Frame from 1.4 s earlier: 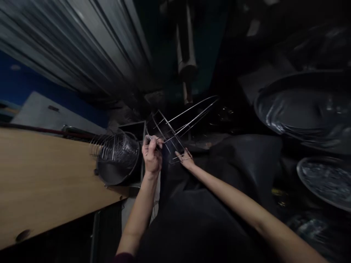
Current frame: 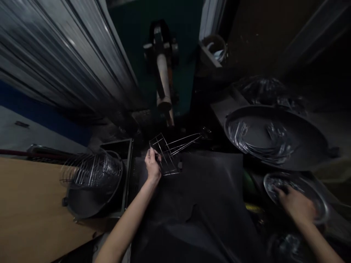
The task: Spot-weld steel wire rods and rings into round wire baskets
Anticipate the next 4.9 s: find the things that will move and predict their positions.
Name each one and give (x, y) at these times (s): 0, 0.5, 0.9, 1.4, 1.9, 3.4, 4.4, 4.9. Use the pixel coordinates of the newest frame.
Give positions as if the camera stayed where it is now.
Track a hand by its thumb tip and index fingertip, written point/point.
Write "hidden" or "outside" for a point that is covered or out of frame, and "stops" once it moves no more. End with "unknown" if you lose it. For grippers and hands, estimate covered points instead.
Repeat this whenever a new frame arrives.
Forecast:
round wire basket with arched handles: (166, 155) (158, 149) (152, 150) (149, 149) (148, 148) hidden hidden hidden
round wire basket frame: hidden hidden hidden hidden hidden hidden (45, 157) (183, 161)
short steel rod: hidden (191, 141) (175, 133) (171, 131) (170, 129) hidden hidden hidden
left hand: (154, 146)/(157, 153) (143, 145)/(149, 153) (139, 145)/(145, 152) (137, 142)/(143, 149) (136, 139)/(142, 147) unknown
right hand: (278, 185)/(275, 183) (194, 143)/(196, 144) (174, 135)/(179, 136) (169, 132)/(175, 133) (170, 130)/(175, 131) unknown

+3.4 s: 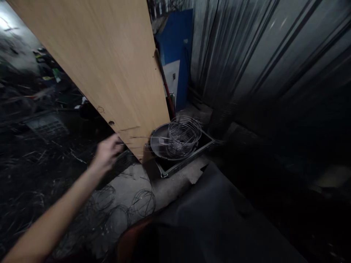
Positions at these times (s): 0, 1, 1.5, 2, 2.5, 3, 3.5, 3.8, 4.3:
round wire basket frame: hidden (196, 103) (337, 258) (282, 240) outside (320, 259) (296, 247) (313, 231) outside

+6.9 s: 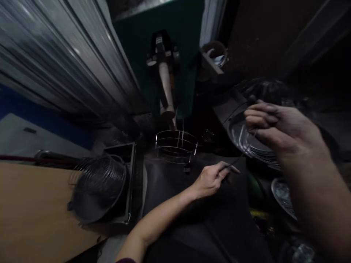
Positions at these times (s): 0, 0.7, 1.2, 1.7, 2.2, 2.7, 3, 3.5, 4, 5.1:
round wire basket frame: (176, 147) (172, 145) (172, 145) (171, 143) (173, 145) (191, 192) (187, 195) (190, 192) (189, 191) (188, 189)
U-shaped steel handle wire: (183, 128) (173, 127) (166, 125) (169, 129) (175, 126) (191, 135) (177, 151) (187, 149) (187, 148) (185, 153)
U-shaped steel handle wire: (241, 128) (192, 117) (174, 124) (179, 129) (190, 133) (193, 132) (179, 150) (200, 151) (189, 148) (190, 153)
left hand: (229, 168)/(239, 171) (164, 152)/(156, 129) (161, 144)/(149, 129) (161, 141)/(149, 127) (161, 141)/(150, 125) (169, 172)/(156, 143) (178, 167)/(187, 162) (189, 156)/(194, 156) (195, 153)/(196, 153) (188, 144)/(189, 144)
right hand: (245, 104)/(267, 113) (186, 120)/(189, 118) (170, 116)/(175, 118) (168, 117)/(173, 118) (172, 110)/(176, 111) (216, 151)/(213, 151) (183, 139)/(180, 138) (190, 140)/(184, 133) (190, 171)/(187, 172) (182, 190)/(180, 190)

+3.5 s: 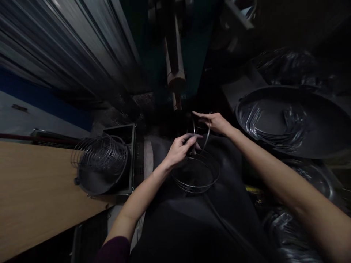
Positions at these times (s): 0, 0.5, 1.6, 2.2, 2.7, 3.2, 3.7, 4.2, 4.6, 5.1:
round wire basket frame: (195, 172) (195, 171) (192, 169) (192, 166) (183, 136) (179, 123) stops
U-shaped steel handle wire: (194, 129) (195, 128) (191, 134) (190, 132) (182, 104) (175, 107) (181, 112) (174, 103) (173, 108) (173, 110)
U-shaped steel handle wire: (208, 131) (197, 128) (196, 134) (197, 130) (189, 102) (185, 111) (183, 106) (182, 102) (184, 102) (188, 102)
left hand: (197, 137)/(202, 136) (205, 132)/(204, 134) (193, 125)/(194, 125) (184, 173)/(185, 154) (178, 139)/(168, 127) (175, 127)/(163, 113) (175, 124)/(163, 108) (173, 124)/(161, 112) (169, 123)/(157, 111) (170, 123)/(156, 107)
right hand: (197, 120)/(190, 112) (197, 152)/(192, 153) (187, 170)/(185, 170) (184, 151)/(189, 150) (177, 109)/(183, 111) (173, 98)/(182, 98) (173, 96)/(182, 96) (174, 93)/(184, 93) (171, 95)/(177, 92) (171, 93)/(179, 92)

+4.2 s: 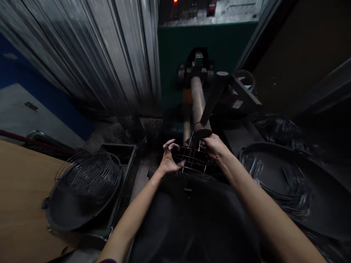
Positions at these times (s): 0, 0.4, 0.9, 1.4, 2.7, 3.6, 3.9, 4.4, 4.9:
round wire basket frame: (194, 159) (190, 158) (192, 158) (184, 165) outside (203, 252) (203, 247) (198, 243) (205, 246)
U-shaped steel handle wire: (192, 142) (189, 145) (189, 148) (207, 143) (204, 182) (194, 150) (194, 148) (191, 147) (195, 148)
U-shaped steel handle wire: (200, 142) (203, 144) (209, 146) (215, 148) (204, 184) (194, 152) (194, 150) (191, 148) (195, 150)
left hand: (185, 161)/(178, 146) (181, 159)/(173, 144) (183, 158)/(173, 140) (165, 157)/(167, 145) (190, 187)/(192, 182) (186, 153)/(187, 150) (185, 152)/(187, 148) (183, 150)/(183, 148) (184, 150)/(183, 150)
right hand: (195, 134)/(202, 135) (190, 133)/(195, 132) (189, 131)/(197, 132) (203, 142)/(206, 147) (222, 196)/(213, 184) (210, 158)/(199, 149) (209, 156)/(200, 148) (203, 154)/(200, 150) (202, 152)/(204, 154)

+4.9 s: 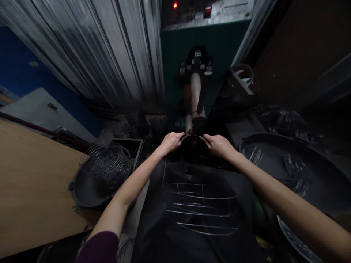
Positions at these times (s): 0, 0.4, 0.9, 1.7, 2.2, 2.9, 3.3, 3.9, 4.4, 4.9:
round wire basket frame: (202, 210) (198, 207) (191, 184) (182, 155) (177, 151) (169, 150) (169, 149) (170, 152) (167, 147) (175, 160)
U-shaped steel handle wire: (195, 136) (198, 138) (208, 129) (202, 134) (199, 141) (189, 139) (187, 140) (187, 137) (183, 134) (195, 154)
U-shaped steel handle wire: (195, 137) (198, 140) (208, 131) (204, 142) (201, 147) (191, 145) (189, 146) (189, 144) (186, 142) (199, 181)
short steel rod: hidden hidden hidden hidden (279, 200) (195, 140) (194, 140) (195, 139) (192, 136) hidden
left hand: (185, 138)/(184, 138) (186, 138)/(185, 139) (165, 170)/(173, 176) (168, 145)/(171, 148) (167, 146)/(171, 149) (158, 146)/(163, 150) (157, 145)/(163, 149) (158, 143)/(163, 146) (156, 137)/(161, 140) (183, 183)/(181, 179)
right hand: (200, 139)/(202, 141) (212, 147)/(212, 153) (237, 150)/(227, 150) (292, 215)/(306, 232) (280, 201)/(291, 203) (195, 142)/(197, 142) (193, 142)/(197, 143) (195, 139)/(198, 141) (199, 147)/(200, 149) (190, 149)/(190, 153)

